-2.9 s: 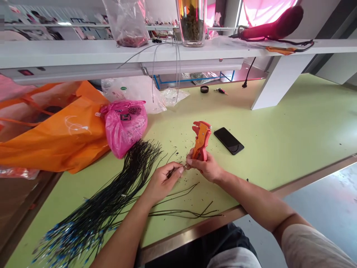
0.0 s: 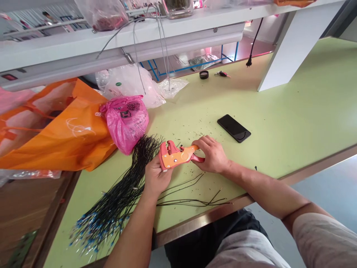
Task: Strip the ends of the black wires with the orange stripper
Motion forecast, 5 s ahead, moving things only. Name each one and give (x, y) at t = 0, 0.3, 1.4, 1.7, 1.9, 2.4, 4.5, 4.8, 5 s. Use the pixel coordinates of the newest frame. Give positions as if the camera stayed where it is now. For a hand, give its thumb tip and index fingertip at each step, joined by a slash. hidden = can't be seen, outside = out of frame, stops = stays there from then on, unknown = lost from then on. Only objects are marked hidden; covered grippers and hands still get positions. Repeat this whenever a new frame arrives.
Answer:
left hand: (180, 159)/(174, 155) (180, 159)/(172, 156) (179, 159)/(174, 152) (172, 154)/(171, 157) (173, 158)/(172, 159) (178, 158)/(173, 156) (175, 154)/(171, 158) stops
right hand: (186, 157)/(191, 150) (184, 164)/(186, 147) (182, 165)/(193, 154) (182, 168)/(188, 150) stops

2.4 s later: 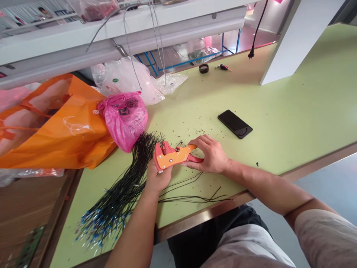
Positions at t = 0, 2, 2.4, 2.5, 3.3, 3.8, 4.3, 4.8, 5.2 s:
orange wire stripper: (176, 157) (176, 158) (177, 158) (177, 158) (177, 151) (195, 128) (196, 125) (196, 122) (197, 122)
small bunch of black wires: hidden hidden hidden hidden (162, 164) (167, 157) (173, 154) stops
small bunch of black wires: (179, 184) (179, 184) (179, 184) (179, 184) (179, 184) (179, 184) (179, 184) (179, 184) (188, 181)
left hand: (178, 156)/(173, 154) (174, 152)/(170, 156) (174, 154)/(172, 156) (173, 154)/(171, 155) (176, 155)/(175, 156) (175, 151)/(158, 134) (173, 157)/(169, 143) (196, 172)/(193, 166) (193, 179)/(193, 180)
right hand: (181, 166)/(188, 147) (181, 165)/(188, 147) (182, 165)/(188, 147) (182, 165)/(187, 147) (182, 160)/(194, 153) (189, 140)/(199, 139) (190, 138)/(198, 136) (191, 134)/(200, 135) (192, 135)/(200, 133)

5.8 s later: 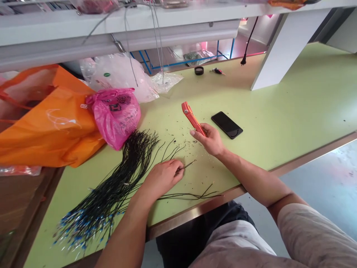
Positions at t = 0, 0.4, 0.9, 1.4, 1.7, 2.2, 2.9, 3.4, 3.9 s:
orange wire stripper: (194, 121) (192, 122) (191, 125) (181, 138) (179, 146) (180, 142) (174, 170) (174, 157) (173, 153)
small bunch of black wires: (178, 170) (173, 161) (168, 154) (165, 154) (166, 157) (165, 156) (168, 153) (162, 158) (156, 163)
left hand: (180, 169)/(180, 173) (181, 159)/(184, 157) (178, 150)/(178, 152) (177, 148)/(176, 153) (180, 151)/(178, 156) (179, 152)/(181, 154) (173, 147)/(173, 145) unknown
right hand: (188, 133)/(195, 132) (187, 134)/(194, 133) (187, 136)/(192, 134) (180, 152)/(183, 148) (179, 162)/(181, 152) (182, 157)/(181, 148) (182, 181)/(175, 165) (180, 165)/(178, 150) (181, 157)/(181, 145)

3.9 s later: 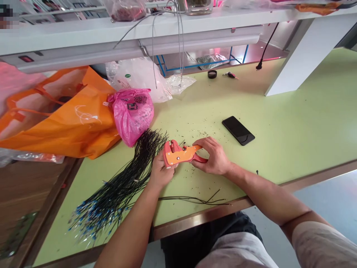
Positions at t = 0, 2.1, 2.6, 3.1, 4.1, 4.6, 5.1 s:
orange wire stripper: (183, 155) (179, 156) (180, 159) (179, 158) (194, 139) (181, 157) (180, 160)
small bunch of black wires: (167, 164) (165, 164) (165, 165) (164, 166) (174, 157) (169, 156) (169, 157)
left hand: (183, 157)/(179, 151) (182, 159)/(177, 167) unknown
right hand: (191, 160)/(192, 148) (189, 159)/(193, 154) (187, 163)/(189, 150) (185, 162)/(196, 161) (188, 153)/(196, 152) (189, 163)/(189, 148) (189, 163)/(189, 150)

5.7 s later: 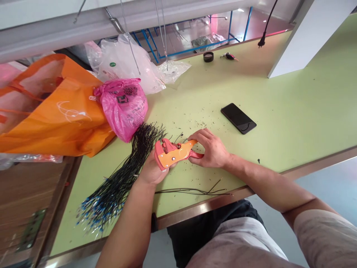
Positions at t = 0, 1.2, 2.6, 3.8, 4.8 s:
left hand: (173, 153)/(173, 148) (172, 146)/(171, 148) (173, 148)/(170, 147) (176, 153)/(171, 153) (169, 152)/(170, 151)

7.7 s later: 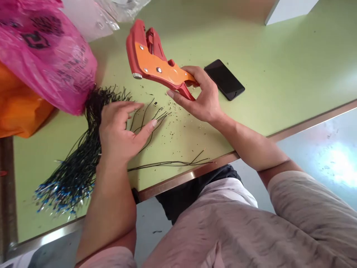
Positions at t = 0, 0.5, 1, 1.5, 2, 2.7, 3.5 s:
orange wire stripper: (165, 71) (164, 72) (172, 69) (178, 66) (168, 85) (176, 74) (152, 132)
small bunch of black wires: (167, 163) (183, 156) (170, 136) (153, 122) (147, 122) (150, 123) (136, 123)
left hand: (155, 122)/(145, 109) (187, 155)/(186, 158) (171, 136)/(173, 136) (163, 116)/(160, 122) (154, 112)/(149, 101) (163, 120)/(165, 120) (144, 111)/(143, 114)
right hand: (166, 93)/(174, 71) (169, 92)/(176, 70) (172, 89)/(179, 70) (167, 89)/(178, 91) (165, 113)/(169, 111) (169, 101)/(173, 105) (169, 131)/(159, 114)

